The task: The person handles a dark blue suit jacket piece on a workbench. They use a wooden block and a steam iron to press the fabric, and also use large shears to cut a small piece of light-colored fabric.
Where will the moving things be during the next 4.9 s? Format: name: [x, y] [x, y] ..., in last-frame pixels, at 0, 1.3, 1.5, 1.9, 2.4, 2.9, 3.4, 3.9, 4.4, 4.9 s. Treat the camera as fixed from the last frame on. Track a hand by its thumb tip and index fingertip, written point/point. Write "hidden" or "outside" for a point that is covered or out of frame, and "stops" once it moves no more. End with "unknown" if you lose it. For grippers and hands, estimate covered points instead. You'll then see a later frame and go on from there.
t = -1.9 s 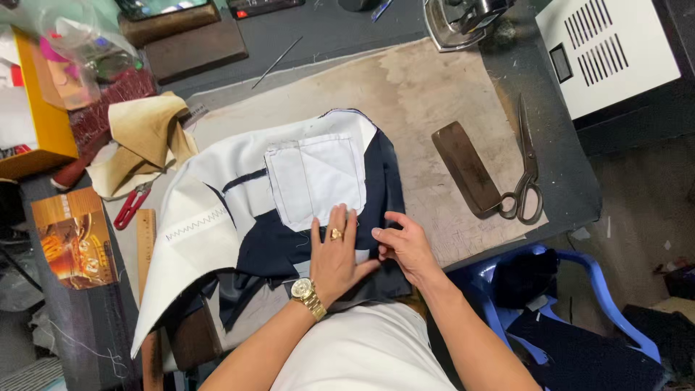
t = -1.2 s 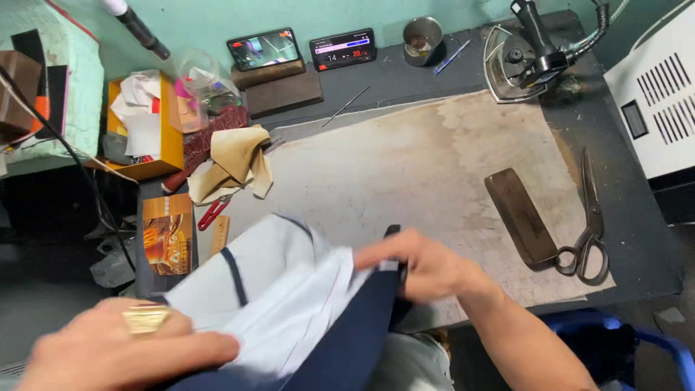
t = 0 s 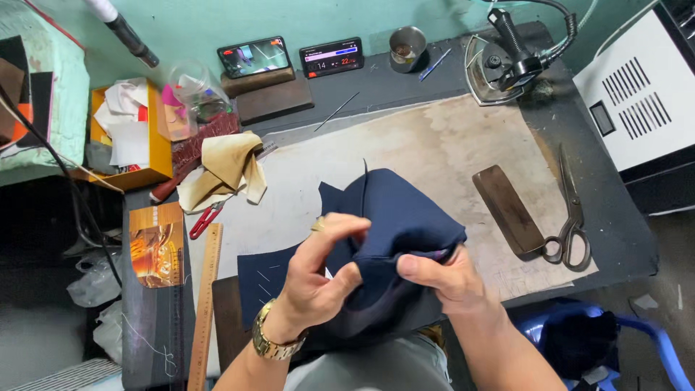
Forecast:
dark blue suit jacket piece: [375, 255] [403, 266] [405, 257] [379, 268] [351, 264] [328, 249] [333, 232] [342, 224] [338, 225] [342, 220]
left hand: [356, 269]/[367, 225] [312, 325]/[311, 309] [300, 299]/[301, 294] [138, 253]/[150, 249] [120, 255]/[129, 260] [256, 231]/[252, 213] [416, 294]/[409, 255] [351, 207]/[356, 217] [324, 188]/[334, 197] [388, 204]/[398, 203]
right hand: [403, 261]/[394, 243] [586, 254]/[595, 244] [605, 228]/[613, 223] [666, 197]/[681, 186] [572, 194]/[573, 183] [433, 247]/[443, 230] [415, 275]/[424, 262] [390, 265]/[398, 250] [475, 299]/[463, 282] [402, 207]/[399, 206]

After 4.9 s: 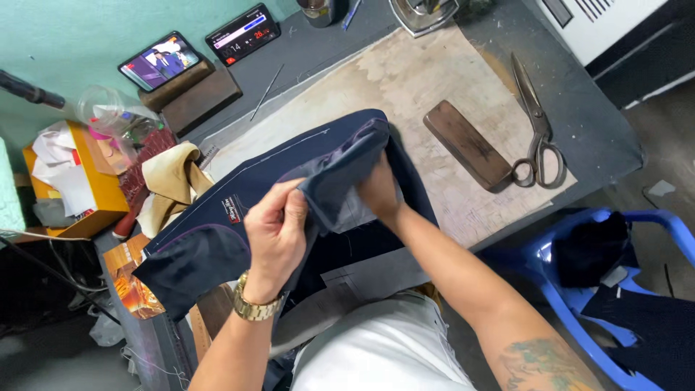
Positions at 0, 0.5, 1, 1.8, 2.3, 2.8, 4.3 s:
dark blue suit jacket piece: [293, 206] [318, 216] [319, 212] [319, 212] [312, 204] [319, 190] [315, 184]
dark wooden pressing block: [468, 146] [468, 146] [443, 96] [428, 82] stops
left hand: [299, 187]/[313, 182] [405, 253]/[409, 250] [334, 208]/[323, 188] [342, 155]/[333, 132] [360, 151]/[358, 124] [375, 128]/[380, 108] [382, 103]/[377, 112]
right hand: [354, 175]/[352, 175] [434, 187]/[433, 185] [432, 110]/[431, 97] [352, 159]/[350, 147] [409, 170]/[416, 159] [416, 137]/[416, 132] [385, 117]/[386, 111]

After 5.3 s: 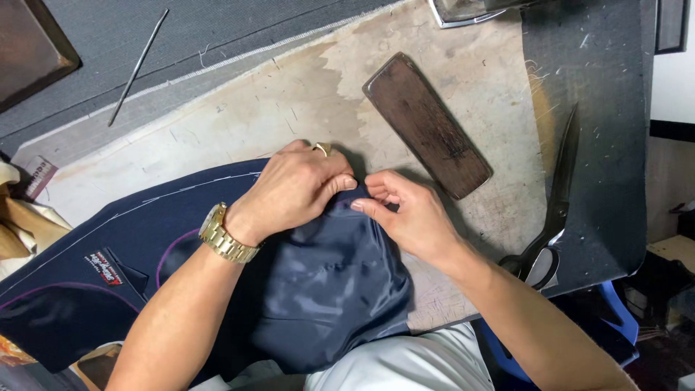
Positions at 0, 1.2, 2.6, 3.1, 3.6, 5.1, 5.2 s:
dark blue suit jacket piece: [233, 272] [193, 280] [218, 274] [230, 274] stops
left hand: [356, 183]/[338, 187] [269, 257]/[272, 273] [300, 230]/[299, 201] [288, 208]/[290, 188] outside outside outside
right hand: [354, 204]/[364, 183] [320, 285]/[320, 291] [380, 270]/[385, 254] [337, 222]/[340, 201] [337, 218]/[339, 206] [344, 222]/[345, 211] [346, 221]/[346, 212]

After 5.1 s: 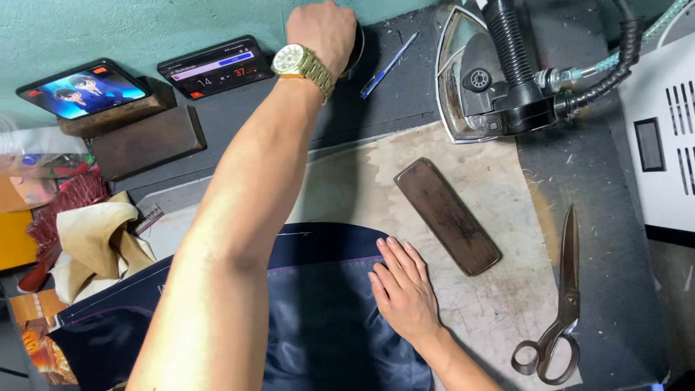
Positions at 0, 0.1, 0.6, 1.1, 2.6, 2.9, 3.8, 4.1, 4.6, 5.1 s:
dark blue suit jacket piece: [277, 310] [277, 310] [277, 310] [277, 310] [277, 310] [277, 310] [277, 310] [277, 310] [275, 331] [259, 328]
dark wooden pressing block: [447, 216] [447, 216] [447, 216] [447, 216] [447, 216] [447, 216] [447, 216] [405, 158] [356, 209] [370, 267]
steam iron with hose: [494, 76] [494, 76] [494, 76] [494, 76] [494, 76] [494, 76] [499, 114] [528, 185] [528, 210] [528, 210]
left hand: [334, 23]/[337, 38] [331, 26]/[338, 40] [311, 70]/[309, 81] [289, 216]/[291, 207] [334, 224]/[334, 215] [393, 236]/[399, 223] [382, 291]/[384, 267] [382, 169]/[416, 134] [359, 254]/[334, 206] [364, 304]/[350, 255]
right hand: [371, 274]/[373, 266] [373, 273]/[373, 267] [366, 275]/[374, 262] [319, 267]/[320, 254] [357, 295]/[361, 282] [361, 305]/[366, 293] [523, 89]/[529, 116] [528, 170]/[569, 121] [397, 314]/[412, 301] [395, 305]/[413, 292]

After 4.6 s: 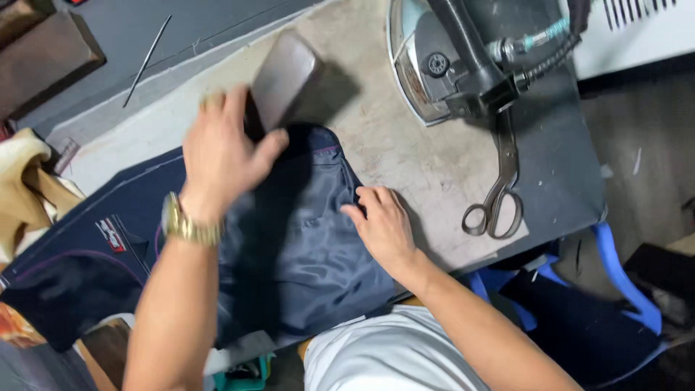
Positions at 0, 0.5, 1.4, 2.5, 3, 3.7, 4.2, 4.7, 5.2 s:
dark blue suit jacket piece: [228, 250] [210, 248] [203, 240] [220, 216] stops
dark wooden pressing block: [271, 92] [305, 159] [319, 164] [327, 198] stops
left hand: [286, 142]/[248, 93] [305, 197]/[280, 150] [308, 201]/[298, 149] [320, 141]/[325, 127] [329, 138]/[325, 136] [328, 135]/[322, 137] [327, 134]/[322, 134] [327, 142]/[322, 139] [330, 138]/[323, 133]
right hand: [344, 208]/[357, 193] [340, 198]/[356, 185] [351, 201]/[358, 194] [331, 175]/[334, 162] [327, 155]/[326, 136] [330, 153]/[330, 141] [329, 152]/[334, 124] [328, 153]/[328, 140] [334, 149]/[332, 136]

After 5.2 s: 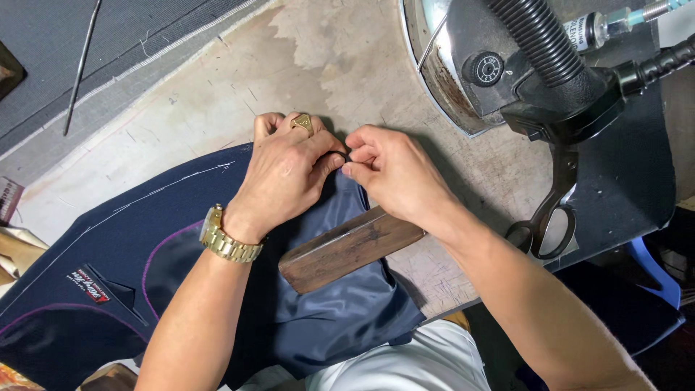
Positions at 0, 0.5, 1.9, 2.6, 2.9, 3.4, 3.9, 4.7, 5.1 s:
steam iron with hose: [507, 63] [507, 63] [507, 63] [455, 106] [445, 137] [431, 137] [420, 131] [425, 126] [427, 125]
left hand: [345, 161]/[336, 154] [331, 156]/[329, 132] [324, 181]/[334, 159] [337, 182]/[331, 160] [337, 183]/[331, 161] [328, 185]/[324, 172] [304, 167]/[301, 148] [332, 186]/[308, 146] [330, 182]/[305, 143]
right hand: [349, 171]/[345, 151] [345, 170]/[346, 155] [343, 157]/[366, 167] [440, 134]/[420, 84] [441, 201]/[442, 146] [408, 199]/[416, 144] [405, 200]/[414, 144] [412, 205]/[415, 139] [421, 205]/[417, 140]

